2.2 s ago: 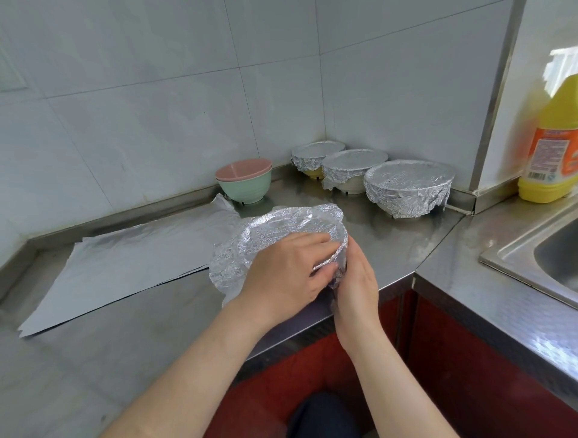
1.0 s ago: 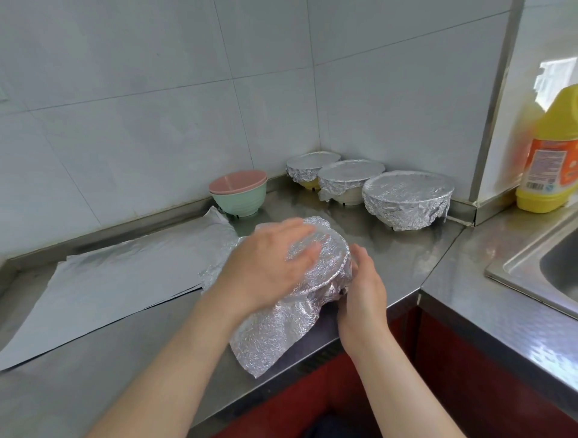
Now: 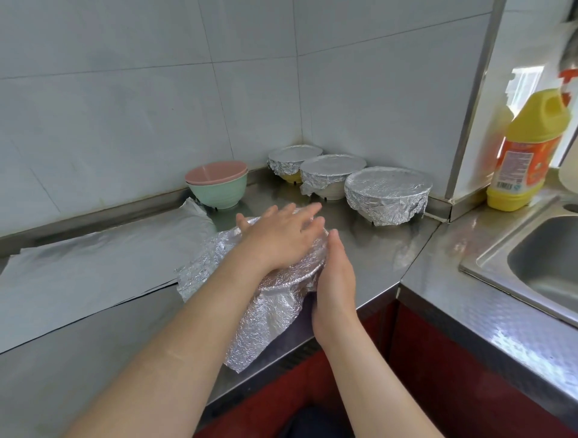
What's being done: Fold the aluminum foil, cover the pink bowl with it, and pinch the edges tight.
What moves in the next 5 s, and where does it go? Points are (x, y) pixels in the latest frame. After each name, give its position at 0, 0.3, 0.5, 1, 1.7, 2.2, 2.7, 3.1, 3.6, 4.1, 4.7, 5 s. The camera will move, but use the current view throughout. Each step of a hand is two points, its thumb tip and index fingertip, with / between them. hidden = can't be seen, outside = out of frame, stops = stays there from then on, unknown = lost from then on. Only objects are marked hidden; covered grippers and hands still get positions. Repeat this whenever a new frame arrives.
foil-covered purple bowl: (275, 265) (271, 261) (273, 260) (277, 260) (266, 264) (269, 265) (297, 272) (301, 272) (302, 272) (299, 271) (294, 269) (292, 268)
left hand: (322, 216)/(321, 200) (260, 238)/(260, 210) (261, 235)/(258, 213) (259, 228)/(261, 215) (314, 263)/(300, 275) (336, 254)/(316, 264) (294, 210)/(294, 217) (296, 218)/(296, 220) (293, 219)/(292, 220) (297, 225)/(300, 226) (356, 258)/(353, 233) (351, 252)/(351, 227)
right hand: (324, 226)/(321, 231) (316, 233)/(326, 230) (316, 236)/(324, 229) (343, 221)/(340, 223) (312, 226)/(313, 230) (322, 225)/(317, 224) (314, 216)/(317, 223) (318, 216)/(318, 217) (310, 210)/(307, 216) (351, 241)/(339, 222) (350, 263)/(330, 261) (342, 248)/(329, 255)

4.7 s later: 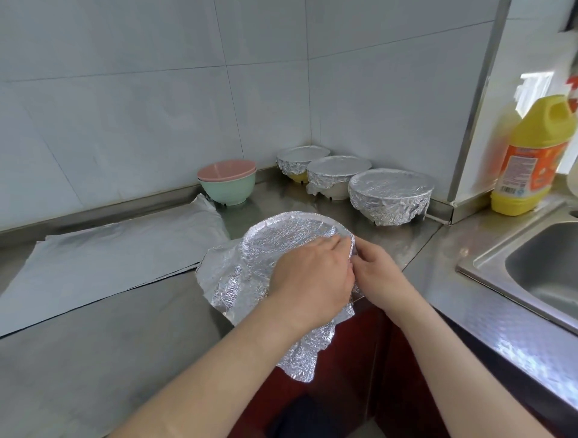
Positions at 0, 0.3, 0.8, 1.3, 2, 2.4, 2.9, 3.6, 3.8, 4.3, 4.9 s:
foil-covered purple bowl: (294, 262) (292, 261) (292, 260) (293, 259) (298, 263) (296, 263) (293, 261) (291, 259) (287, 258) (282, 257) (281, 259)
left hand: (351, 253)/(351, 230) (348, 247)/(349, 224) (349, 252)/(349, 234) (276, 208)/(277, 216) (281, 213)/(284, 222) (262, 217)/(265, 229) (253, 221)/(265, 227) (336, 266)/(329, 271) (331, 263)/(322, 276) (330, 257)/(324, 269) (323, 267)/(316, 272)
right hand: (348, 258)/(328, 256) (340, 244)/(327, 250) (344, 238)/(327, 249) (344, 234)/(348, 247) (335, 217)/(340, 232) (334, 218)/(343, 236) (336, 218)/(339, 240) (351, 257)/(337, 263) (338, 266)/(327, 264) (331, 269)/(312, 256) (337, 272)/(323, 252)

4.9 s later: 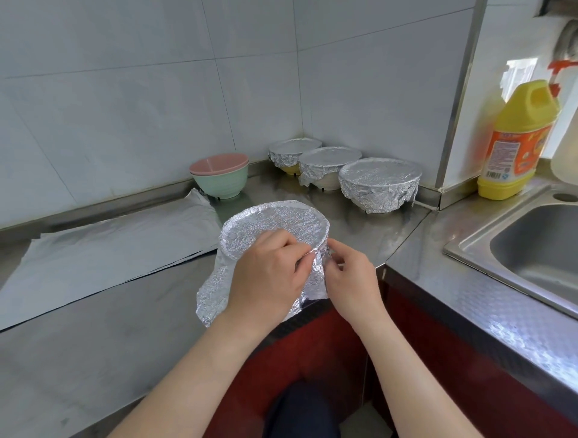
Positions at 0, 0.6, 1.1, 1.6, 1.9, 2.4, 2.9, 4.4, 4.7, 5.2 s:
foil-covered purple bowl: (273, 246) (271, 246) (270, 246) (270, 246) (271, 245) (274, 249) (270, 249) (266, 246) stops
left hand: (312, 250)/(307, 257) (314, 246)/(312, 255) (313, 241)/(319, 230) (307, 251)/(318, 234) (307, 250)/(317, 236) (242, 211)/(246, 198) (243, 208)/(249, 193) (306, 249)/(313, 241) (305, 247)/(309, 244) (247, 211)/(247, 200)
right hand: (327, 257)/(314, 239) (316, 269)/(297, 245) (320, 257)/(312, 240) (320, 226)/(319, 219) (320, 218)/(319, 222) (317, 201)/(314, 212) (314, 216)/(318, 206) (311, 258)/(296, 235) (296, 271)/(286, 222) (308, 211)/(315, 206)

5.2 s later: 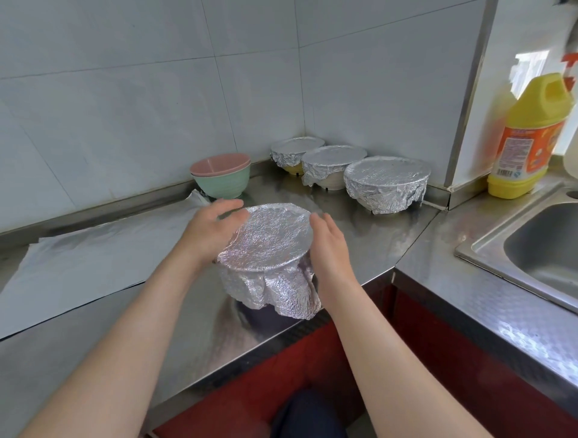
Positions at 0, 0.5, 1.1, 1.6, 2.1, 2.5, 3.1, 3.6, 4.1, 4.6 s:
left hand: (250, 213)/(250, 202) (237, 217)/(246, 212) (300, 256)/(300, 255) (303, 250)/(301, 254) (293, 264)/(293, 245) (306, 252)/(306, 251) (294, 257)/(292, 252) (289, 256)/(285, 255) (251, 214)/(256, 212) (252, 197)/(257, 196)
right hand: (313, 213)/(320, 207) (303, 212)/(312, 211) (296, 279)/(292, 232) (304, 262)/(298, 267) (310, 225)/(319, 212) (312, 209)/(311, 214) (299, 257)/(294, 247) (303, 251)/(294, 233) (314, 214)/(306, 214) (310, 203)/(308, 211)

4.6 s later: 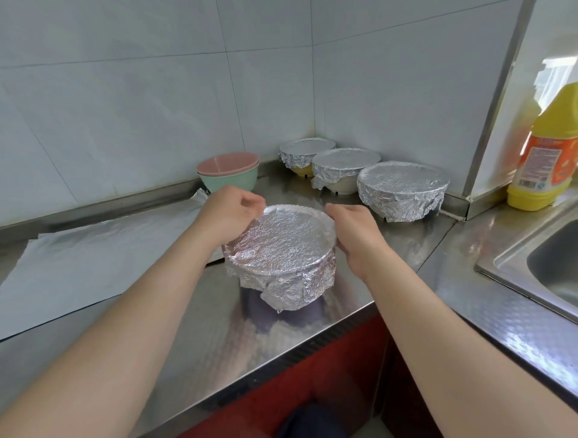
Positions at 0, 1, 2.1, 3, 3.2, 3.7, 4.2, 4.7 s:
foil-covered purple bowl: (281, 253) (284, 256) (276, 253) (280, 249) (277, 249) (290, 251) (295, 253) (297, 251)
left hand: (264, 202)/(268, 200) (293, 273)/(293, 264) (258, 215)/(263, 210) (228, 222)/(226, 215) (226, 220)/(234, 222) (235, 237)/(234, 227) (256, 218)/(267, 224) (244, 244)/(232, 227)
right hand: (324, 210)/(323, 219) (333, 275)/(339, 239) (346, 241)/(347, 226) (335, 221)/(336, 205) (326, 231)/(319, 209) (355, 229)/(352, 218) (350, 232)/(354, 219) (344, 226)/(348, 211)

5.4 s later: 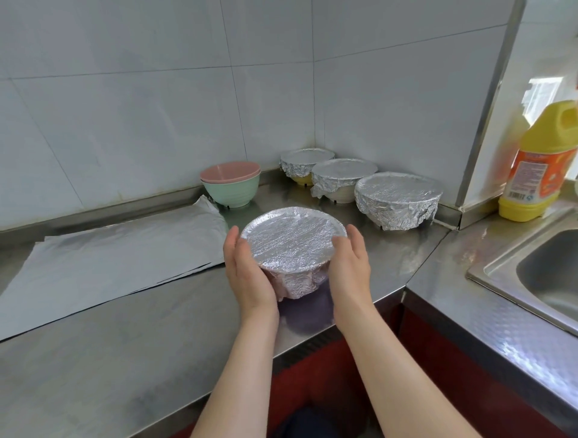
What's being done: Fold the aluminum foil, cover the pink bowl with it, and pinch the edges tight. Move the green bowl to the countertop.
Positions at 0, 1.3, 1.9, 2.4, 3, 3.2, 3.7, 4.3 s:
foil-covered purple bowl: (294, 252) (315, 252) (299, 207) (288, 194) (254, 170) (248, 168) stops
stacked pink and green bowls: (230, 183) (230, 183) (230, 183) (231, 179) (226, 120) (229, 124) (274, 184) (292, 196)
left hand: (244, 240)/(240, 224) (274, 238)/(273, 232) (265, 200)/(271, 201) (237, 189)/(236, 189) (229, 135)/(227, 137) (230, 145)/(224, 151) (262, 208)/(265, 203) (233, 256)/(218, 235)
right hand: (336, 237)/(347, 220) (369, 229)/(360, 224) (332, 204)/(325, 207) (326, 201)/(323, 205) (278, 179)/(281, 178) (270, 174)/(275, 176) (315, 154)/(305, 176) (312, 200)/(318, 179)

